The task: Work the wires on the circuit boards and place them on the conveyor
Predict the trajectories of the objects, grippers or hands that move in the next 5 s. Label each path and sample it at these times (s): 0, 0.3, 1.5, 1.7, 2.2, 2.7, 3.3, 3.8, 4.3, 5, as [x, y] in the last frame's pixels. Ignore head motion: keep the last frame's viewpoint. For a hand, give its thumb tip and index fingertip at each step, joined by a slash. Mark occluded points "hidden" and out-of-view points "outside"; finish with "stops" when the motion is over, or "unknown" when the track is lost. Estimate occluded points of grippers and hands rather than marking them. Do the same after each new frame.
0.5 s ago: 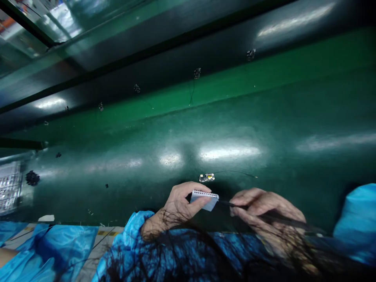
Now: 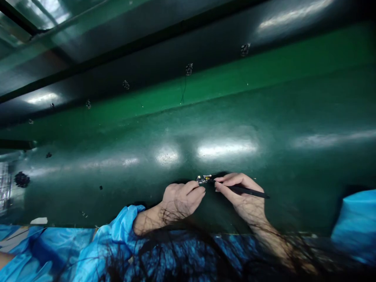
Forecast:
black tweezers: [242, 190] [239, 191] [237, 192] [237, 192] [237, 192] [240, 193] [237, 196] [237, 198] stops
left hand: [200, 194]/[205, 197] [197, 191]/[207, 191] [196, 188]/[204, 184] stops
right hand: [218, 184]/[226, 188] [215, 186]/[221, 188] [214, 185]/[219, 189] [214, 186]/[219, 189] [215, 186]/[220, 190] [217, 185]/[222, 190] [223, 188]/[217, 177] [215, 189]/[217, 194] stops

